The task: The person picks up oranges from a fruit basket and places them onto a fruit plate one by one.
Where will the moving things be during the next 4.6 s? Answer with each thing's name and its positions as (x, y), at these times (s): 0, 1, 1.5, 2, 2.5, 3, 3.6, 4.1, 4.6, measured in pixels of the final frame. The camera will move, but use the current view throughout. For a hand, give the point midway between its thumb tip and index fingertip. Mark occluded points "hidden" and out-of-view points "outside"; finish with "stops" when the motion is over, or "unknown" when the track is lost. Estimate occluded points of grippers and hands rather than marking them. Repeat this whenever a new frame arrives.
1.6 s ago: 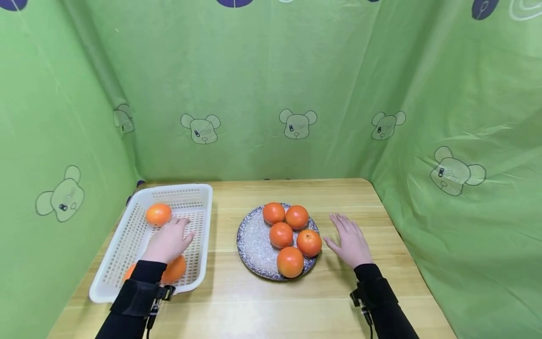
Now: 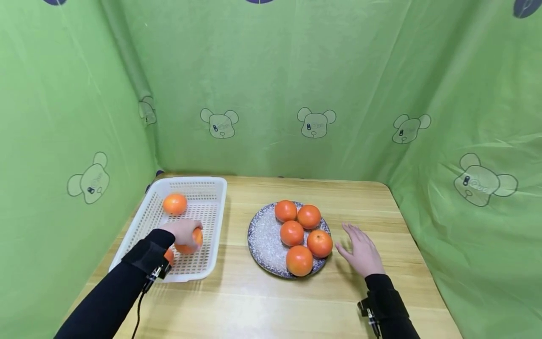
orange: (190, 240) (266, 215) (270, 221) stops
left hand: (203, 239) (276, 214) (278, 214) (276, 210) (246, 197) (212, 218) (201, 223) (176, 238) (170, 253)

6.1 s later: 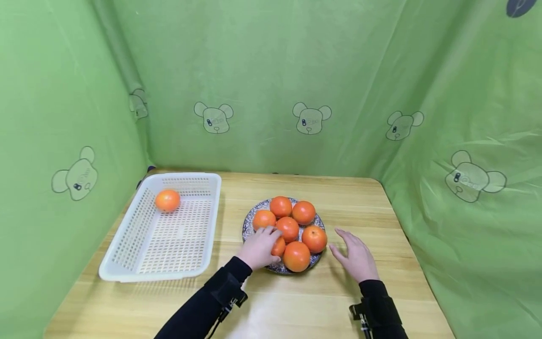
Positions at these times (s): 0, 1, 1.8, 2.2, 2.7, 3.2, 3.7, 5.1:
orange: (168, 201) (168, 201) (168, 201) (168, 201) (168, 201) (168, 200) (169, 200) (209, 194)
left hand: (284, 244) (277, 237) (231, 196) (196, 203) (188, 215) (184, 200) (179, 198) (219, 193)

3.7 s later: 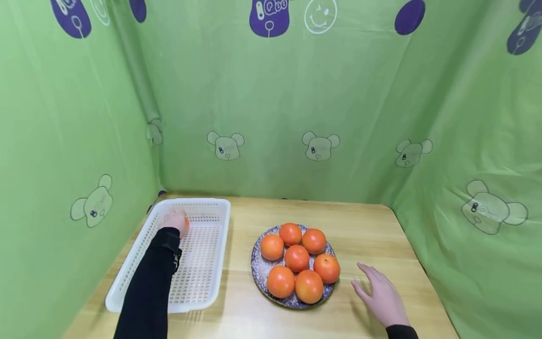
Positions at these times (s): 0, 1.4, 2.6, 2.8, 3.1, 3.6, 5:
orange: (178, 223) (219, 218) (264, 261) stops
left hand: (188, 221) (229, 217) (272, 260) (273, 260) (271, 259) (260, 244) (228, 269)

